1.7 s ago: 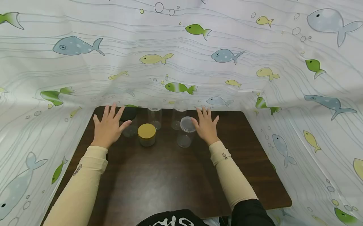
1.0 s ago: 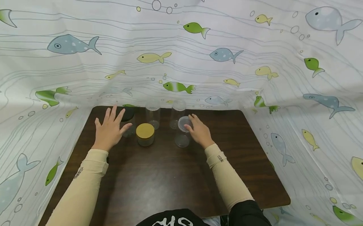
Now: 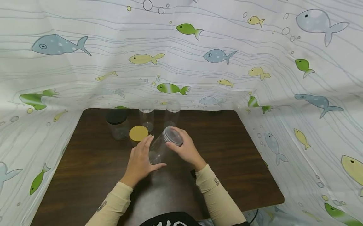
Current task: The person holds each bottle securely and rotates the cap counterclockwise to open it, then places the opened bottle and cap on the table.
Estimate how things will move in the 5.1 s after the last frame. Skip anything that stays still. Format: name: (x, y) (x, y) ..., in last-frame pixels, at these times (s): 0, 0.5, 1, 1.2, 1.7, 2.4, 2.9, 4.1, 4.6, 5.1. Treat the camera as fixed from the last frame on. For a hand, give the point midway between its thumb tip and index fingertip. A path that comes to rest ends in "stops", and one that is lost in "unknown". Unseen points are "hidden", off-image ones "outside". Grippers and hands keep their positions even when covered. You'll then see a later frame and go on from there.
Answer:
tall clear plastic jar: (161, 149) (162, 154) (159, 157) (157, 153) (158, 151) (156, 153) (155, 153) (154, 153) (156, 157) (155, 156)
clear round lid: (174, 136) (171, 140) (169, 142) (165, 139) (167, 139) (165, 138) stops
right hand: (165, 134) (163, 141) (163, 142) (161, 141) (162, 139) (162, 138) (160, 138) (162, 139) (161, 140) (167, 137)

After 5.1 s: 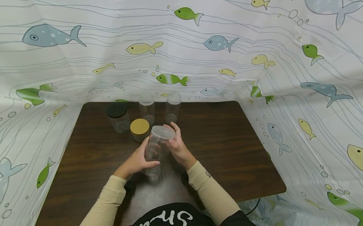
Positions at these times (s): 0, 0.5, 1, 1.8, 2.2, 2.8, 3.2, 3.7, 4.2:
clear round lid: (163, 132) (159, 130) (162, 133) (159, 130) (162, 134) (165, 136) (166, 133) (178, 125) (185, 127)
right hand: (167, 130) (163, 131) (165, 131) (164, 129) (160, 132) (168, 134) (169, 132) (184, 125) (184, 121)

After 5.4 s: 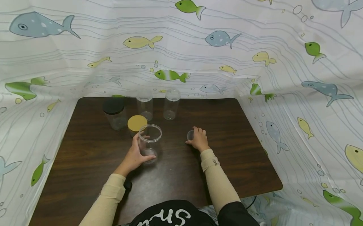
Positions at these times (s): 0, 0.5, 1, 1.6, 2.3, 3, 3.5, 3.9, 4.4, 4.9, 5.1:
left hand: (145, 145) (144, 144) (148, 144) (148, 144) (148, 145) (140, 147) (124, 136) (129, 128) (132, 127) unknown
right hand: (186, 134) (186, 135) (186, 136) (186, 136) (185, 135) (180, 135) (166, 140) (160, 142) (155, 142) (151, 139) (149, 140)

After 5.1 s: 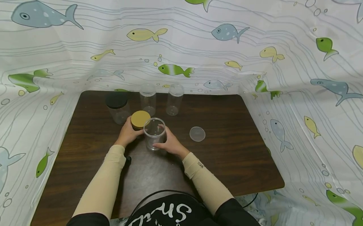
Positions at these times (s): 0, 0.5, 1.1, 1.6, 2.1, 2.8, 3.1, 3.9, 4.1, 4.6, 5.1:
tall clear plastic jar: (155, 134) (165, 129) (180, 124) stops
short wide clear jar: (140, 126) (141, 126) (140, 128) (138, 126) (141, 131) (143, 135) (143, 137) (145, 133) (144, 132) (144, 140) (140, 132)
yellow screw lid: (141, 118) (141, 118) (141, 119) (142, 119) (147, 125) (149, 129) (149, 132) (150, 126) (150, 125) (148, 130) (145, 125)
left hand: (135, 123) (135, 123) (136, 123) (135, 124) (140, 130) (144, 133) (144, 136) (143, 131) (143, 131) (143, 137) (139, 130)
right hand: (152, 135) (163, 131) (178, 125) (176, 118) (143, 126) (142, 128) (142, 130) (145, 123) (144, 124) stops

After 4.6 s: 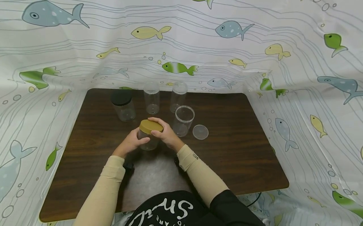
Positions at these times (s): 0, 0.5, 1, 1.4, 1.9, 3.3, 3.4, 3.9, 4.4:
short wide clear jar: (147, 137) (144, 129) (145, 131) (147, 138) (145, 130) (148, 137) (148, 135) (147, 128) (148, 134)
left hand: (146, 134) (143, 127) (144, 129) (145, 134) (143, 128) (146, 132) (145, 130) (144, 127) (146, 129)

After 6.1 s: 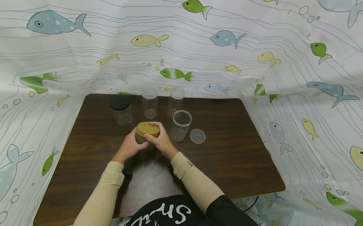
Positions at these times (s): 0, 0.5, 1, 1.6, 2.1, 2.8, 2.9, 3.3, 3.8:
short wide clear jar: (144, 137) (146, 144) (143, 134) (143, 136) (145, 144) (142, 135) (142, 135) (142, 138) (146, 147)

